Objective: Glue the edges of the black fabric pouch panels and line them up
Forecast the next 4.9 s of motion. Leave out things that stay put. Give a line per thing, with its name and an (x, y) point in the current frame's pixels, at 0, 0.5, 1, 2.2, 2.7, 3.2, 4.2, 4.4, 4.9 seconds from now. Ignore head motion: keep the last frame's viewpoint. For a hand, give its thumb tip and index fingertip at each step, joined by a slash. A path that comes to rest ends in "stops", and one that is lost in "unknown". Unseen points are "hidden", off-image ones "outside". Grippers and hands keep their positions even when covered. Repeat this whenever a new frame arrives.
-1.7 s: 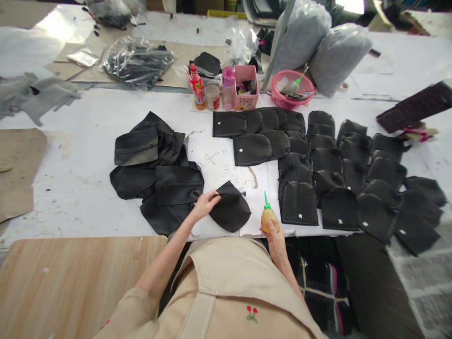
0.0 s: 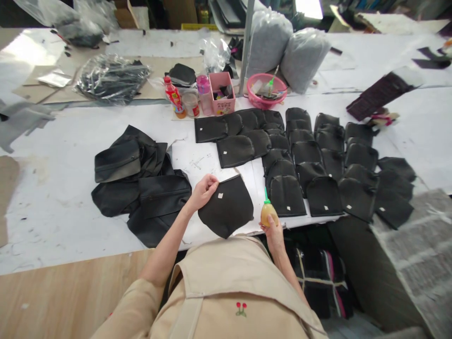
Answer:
glue bottle with green nozzle: (269, 214) (269, 215) (265, 203) (261, 195) (260, 195) (261, 196) (262, 196) (262, 197) (263, 206)
left hand: (219, 184)/(217, 184) (236, 190)/(236, 185) (240, 221)/(239, 198) (241, 223)/(240, 198) unknown
right hand: (268, 215)/(268, 214) (266, 217)/(270, 215) (261, 206)/(268, 202) (258, 196)/(264, 191) (258, 195)/(262, 191) (258, 195)/(263, 191) (258, 196)/(263, 192) (258, 197)/(263, 193) (260, 207)/(265, 202)

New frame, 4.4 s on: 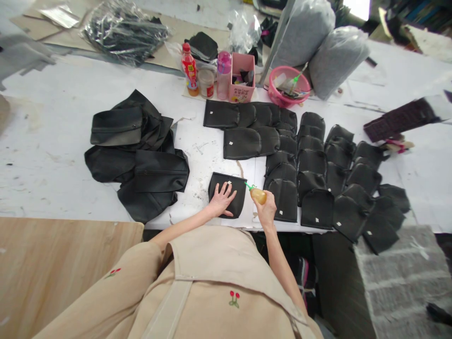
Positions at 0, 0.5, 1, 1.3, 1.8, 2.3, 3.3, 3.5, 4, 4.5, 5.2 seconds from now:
glue bottle with green nozzle: (258, 196) (258, 205) (257, 214) (257, 219) (256, 226) (254, 233) (260, 231) (260, 232) (264, 230) (259, 229) (259, 230)
right hand: (255, 195)/(261, 192) (255, 205)/(261, 201) (254, 214)/(260, 210) (253, 219)/(259, 216) (252, 227)/(258, 223) (250, 234)/(256, 229) (257, 235)/(261, 227) (257, 236)/(262, 227) (260, 234)/(268, 227) (256, 231)/(263, 225) (255, 232)/(263, 226)

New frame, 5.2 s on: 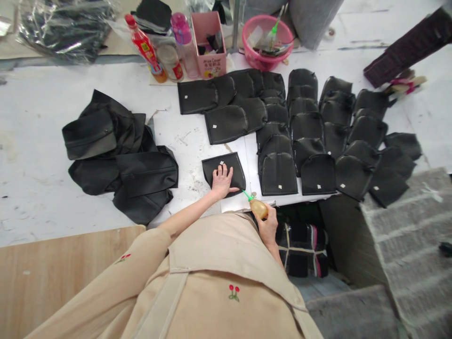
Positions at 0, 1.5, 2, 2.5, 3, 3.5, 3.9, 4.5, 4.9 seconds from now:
glue bottle with green nozzle: (258, 208) (255, 210) (253, 208) (249, 210) (248, 210) (249, 209) (249, 208) (253, 210) (264, 204)
left hand: (239, 188)/(231, 168) (225, 197)/(228, 178) (231, 195)/(230, 176) (226, 194)/(230, 178) (225, 192)/(231, 181) (228, 190)/(232, 179) (228, 191)/(232, 179) (228, 190)/(231, 178) (235, 187)/(233, 177)
right hand: (255, 211)/(262, 204) (251, 212)/(258, 205) (250, 211)/(257, 204) (245, 214)/(252, 205) (245, 214)/(251, 205) (244, 214)/(252, 205) (245, 212)/(253, 204) (248, 213)/(256, 206) (265, 208)/(269, 205)

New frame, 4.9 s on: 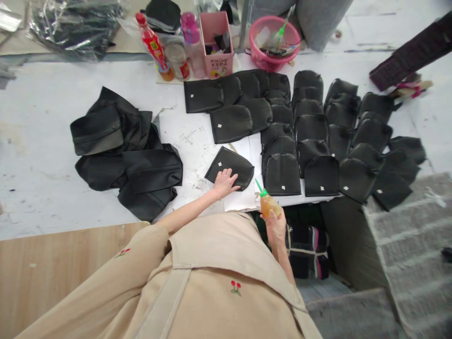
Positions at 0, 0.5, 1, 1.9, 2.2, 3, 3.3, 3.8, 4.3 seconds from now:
glue bottle with green nozzle: (268, 204) (260, 209) (257, 206) (260, 205) (256, 206) (247, 205) (244, 205) (233, 202) (225, 200)
left hand: (239, 186)/(236, 176) (240, 185)/(236, 176) (240, 185)/(236, 176) (238, 186)/(236, 176) (238, 186)/(236, 177) (236, 184)/(236, 175) (217, 175)/(217, 169) (210, 178)/(209, 179) (209, 178)/(209, 178)
right hand: (269, 208)/(272, 205) (255, 211)/(265, 206) (254, 209)/(260, 202) (255, 208)/(262, 202) (252, 208)/(259, 201) (243, 208)/(251, 201) (239, 208)/(247, 202) (230, 206)/(237, 198) (222, 203)/(228, 196)

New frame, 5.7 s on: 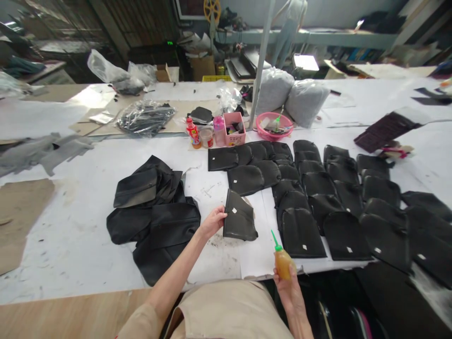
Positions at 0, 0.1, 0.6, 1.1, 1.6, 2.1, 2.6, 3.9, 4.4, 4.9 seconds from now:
glue bottle with green nozzle: (283, 262) (284, 261) (280, 258) (275, 252) (269, 248) (281, 248) (282, 247) (275, 260) (274, 259) (284, 257)
black fabric pouch panel: (239, 218) (237, 206) (231, 177) (228, 181) stops
black fabric pouch panel: (174, 220) (174, 220) (174, 220) (174, 220) (177, 219) (208, 230) (215, 225) (222, 233) (220, 232) (233, 239)
left hand: (228, 214)/(222, 215) (226, 204)/(221, 205) (217, 179)/(218, 178) (212, 186)/(209, 188) (193, 214)/(193, 214) (209, 235)/(214, 236) (207, 238)/(210, 235) (226, 236)/(227, 236) (218, 225)/(217, 223) (224, 227)/(224, 227)
right hand: (288, 264)/(283, 259) (288, 263)/(283, 259) (282, 259)/(280, 256) (280, 252)/(277, 250) (271, 249)/(269, 245) (283, 248)/(279, 245) (286, 247)/(282, 243) (278, 262)/(275, 260) (281, 259)/(276, 256) (291, 260)/(286, 257)

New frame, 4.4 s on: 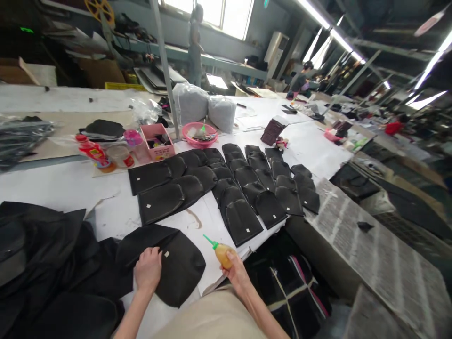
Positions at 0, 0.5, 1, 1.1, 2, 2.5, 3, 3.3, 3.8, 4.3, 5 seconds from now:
glue bottle with green nozzle: (224, 254) (232, 247) (231, 244) (230, 246) (216, 228) (215, 228) (216, 230) (218, 233) (221, 238) (223, 241) (227, 249)
black fabric pouch panel: (165, 259) (178, 259) (192, 255) stops
left hand: (160, 252)/(160, 251) (164, 251)/(165, 251) (186, 235)/(185, 233) (189, 237)/(188, 233) (203, 249)/(196, 232) (202, 250)/(196, 232) (202, 250)/(196, 232) (202, 250)/(196, 232) (210, 256)/(196, 231) (213, 268)/(201, 238) (212, 268)/(201, 238)
right hand: (229, 251)/(226, 250) (237, 246)/(234, 246) (235, 244)/(234, 242) (232, 246)/(234, 243) (214, 229)/(218, 221) (213, 230)/(216, 222) (214, 231)/(217, 224) (215, 234)/(218, 227) (218, 240)/(221, 232) (220, 243)/(223, 235) (224, 252)/(227, 242)

